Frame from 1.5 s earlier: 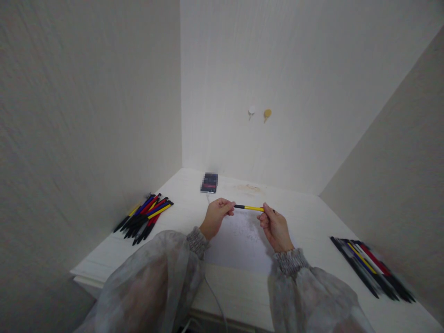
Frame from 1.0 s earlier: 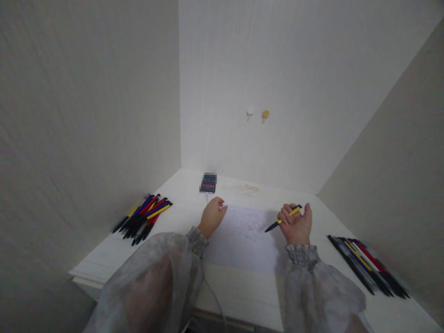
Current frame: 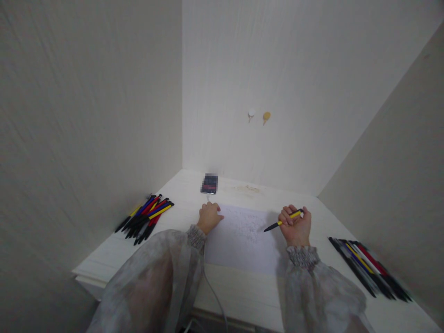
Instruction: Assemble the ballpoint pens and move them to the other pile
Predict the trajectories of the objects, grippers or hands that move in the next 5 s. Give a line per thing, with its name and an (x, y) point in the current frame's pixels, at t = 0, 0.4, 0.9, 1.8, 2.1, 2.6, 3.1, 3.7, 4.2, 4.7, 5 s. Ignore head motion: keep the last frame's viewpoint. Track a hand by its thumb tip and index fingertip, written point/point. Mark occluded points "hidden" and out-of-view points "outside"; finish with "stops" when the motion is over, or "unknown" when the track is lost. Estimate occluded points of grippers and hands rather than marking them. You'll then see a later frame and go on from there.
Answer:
yellow ballpoint pen: (284, 220) (267, 210) (248, 230) (251, 232) (259, 226) (270, 217) (274, 216) (271, 228) (331, 241) (353, 257) (351, 262)
right hand: (302, 206)/(295, 212) (281, 202)/(266, 208) (240, 228)/(237, 228) (237, 234)/(240, 235) (247, 225)/(250, 228) (265, 207)/(261, 205) (294, 203)/(278, 213) (262, 214)/(263, 217) (313, 220)/(310, 226) (335, 248)/(337, 251) (337, 249)/(339, 248)

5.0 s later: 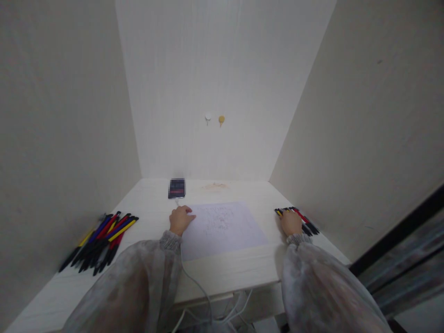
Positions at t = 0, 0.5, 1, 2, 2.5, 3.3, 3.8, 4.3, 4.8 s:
blue pen barrel: hidden hidden hidden hidden (204, 206) (213, 205) (209, 207) (214, 210) (213, 210)
black pen tip section: hidden hidden hidden hidden (183, 227) (198, 202) stops
left hand: (194, 216)/(191, 212) (194, 216)/(191, 212) (193, 212)/(189, 209) (126, 227)/(118, 228) (199, 214)/(197, 217) (195, 201)/(198, 200) (189, 200)/(191, 201) stops
right hand: (281, 216)/(283, 215) (266, 200)/(267, 204) (218, 208)/(219, 212) (220, 208)/(220, 212) (218, 205)/(213, 208) (221, 202)/(218, 208) (216, 206)/(214, 207) (219, 205)/(217, 209) (218, 210)/(220, 206)

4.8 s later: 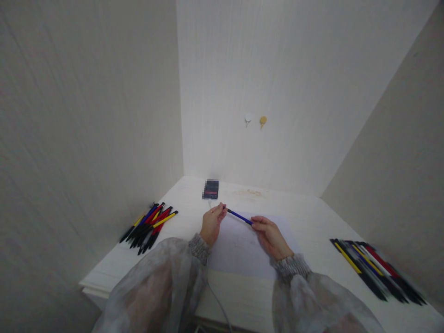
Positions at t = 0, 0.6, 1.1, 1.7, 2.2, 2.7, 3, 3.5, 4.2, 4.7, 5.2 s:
blue pen barrel: (247, 221) (249, 224) (274, 220) (277, 232) (278, 229) (278, 230) (278, 230) (278, 230) (278, 230) (278, 230) (276, 226)
black pen tip section: (230, 211) (228, 210) (224, 209) (228, 213) (229, 214) (232, 214) (231, 214) (226, 234) (227, 237) hidden hidden
thin ink refill: hidden (235, 214) (235, 214) (239, 221) (239, 222) (243, 224) (248, 246) (244, 240) (243, 241) (257, 235) (255, 236)
left hand: (223, 205)/(224, 205) (222, 204)/(223, 205) (217, 203)/(218, 204) (222, 205)/(223, 208) (224, 205)/(224, 209) (228, 207)/(229, 210) (228, 208)/(228, 210) (231, 227)/(226, 216) (240, 217)/(239, 225) (241, 233)/(232, 232) (241, 229)/(231, 230)
right hand: (252, 222)/(255, 218) (252, 221)/(251, 224) (278, 212)/(279, 212) (278, 221)/(278, 220) (282, 231)/(282, 232) (249, 225)/(246, 224) (246, 230)/(246, 237) (248, 245)/(248, 244) (245, 239)/(243, 241) (256, 232)/(258, 234) (262, 220)/(259, 220)

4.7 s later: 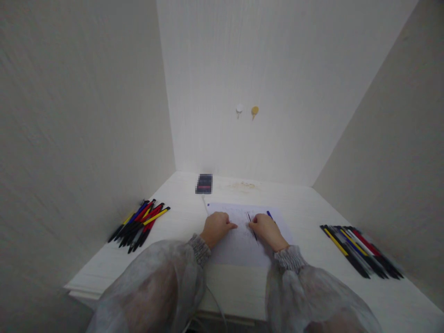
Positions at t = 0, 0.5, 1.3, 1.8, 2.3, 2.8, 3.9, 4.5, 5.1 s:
blue pen barrel: (270, 216) (270, 215) (270, 214) (276, 222) (281, 226) (289, 234) stops
thin ink refill: (253, 227) (251, 228) (251, 228) (251, 228) (251, 228) (251, 228) (251, 228) (248, 226) (237, 223)
small metal spring: hidden hidden (232, 226) (232, 226) (232, 226) (232, 226) (232, 226) (229, 213) (226, 199)
left hand: (237, 225)/(228, 226) (236, 221)/(227, 224) (222, 222)/(220, 218) (219, 220)/(219, 219) (219, 219)/(218, 219) (194, 191)/(192, 197) (218, 204)/(215, 209) (232, 226)/(228, 225) (224, 200)/(226, 200)
right hand: (251, 223)/(253, 226) (257, 212)/(254, 212) (266, 226)/(263, 227) (276, 221)/(279, 223) unknown

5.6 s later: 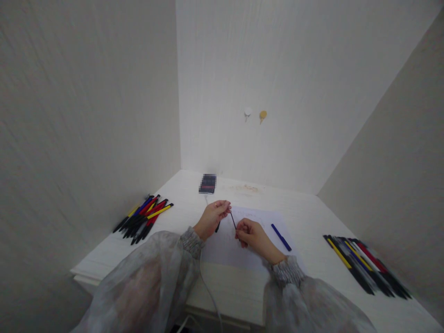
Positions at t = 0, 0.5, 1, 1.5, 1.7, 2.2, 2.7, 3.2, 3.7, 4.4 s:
black pen tip section: (217, 228) (217, 226) (217, 224) (223, 206) (225, 203) (224, 202) (228, 201) (241, 221) (240, 226) (227, 211)
thin ink refill: (234, 225) (237, 224) (240, 218) (239, 218) (234, 220) (234, 218) (240, 212) (248, 219) (239, 212) (228, 203)
small metal spring: (230, 208) (236, 213) (240, 207) (238, 208) (231, 211) (230, 209) hidden hidden hidden hidden
left hand: (229, 202)/(230, 205) (239, 214)/(238, 217) (227, 219)/(219, 214) (223, 200)/(223, 204) (221, 197)/(221, 199) (220, 196)/(221, 198) (224, 198)/(223, 200) (239, 225)/(236, 220) (246, 232)/(245, 228) (239, 215)/(237, 214)
right hand: (237, 233)/(237, 232) (235, 229)/(235, 228) (238, 224)/(241, 225) (236, 225)/(239, 227) (235, 229)/(235, 229) (236, 229)/(235, 229) (246, 220)/(244, 219) (250, 217)/(249, 213) (243, 222)/(243, 214) (266, 208)/(265, 209)

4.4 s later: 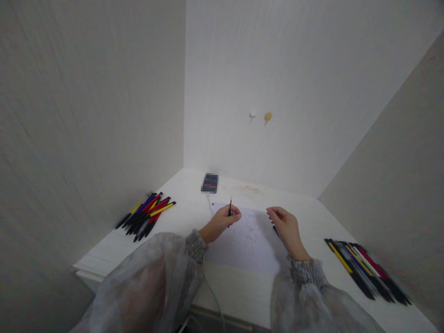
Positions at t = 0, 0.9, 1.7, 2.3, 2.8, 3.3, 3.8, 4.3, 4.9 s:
blue pen barrel: (276, 230) (276, 230) (276, 230) (276, 230) (275, 230) (275, 230) (248, 236) (247, 236) (244, 236)
thin ink refill: (230, 203) (228, 207) (229, 208) (228, 209) (225, 206) (224, 205) (221, 201) (223, 204) (227, 206)
left hand: (241, 216)/(239, 215) (241, 214)/(233, 220) (242, 216)/(239, 222) (243, 217)/(242, 226) (241, 216)/(239, 218) (242, 217)/(241, 214) (240, 213)/(234, 212) (241, 219)/(236, 215) (242, 221)/(239, 218)
right hand: (269, 210)/(267, 211) (265, 231)/(266, 231) (256, 218)/(252, 215) (247, 221)/(243, 220) (263, 214)/(261, 213) (280, 233)/(278, 232) (244, 229)/(244, 227) (243, 230)/(241, 227) (242, 229)/(240, 226)

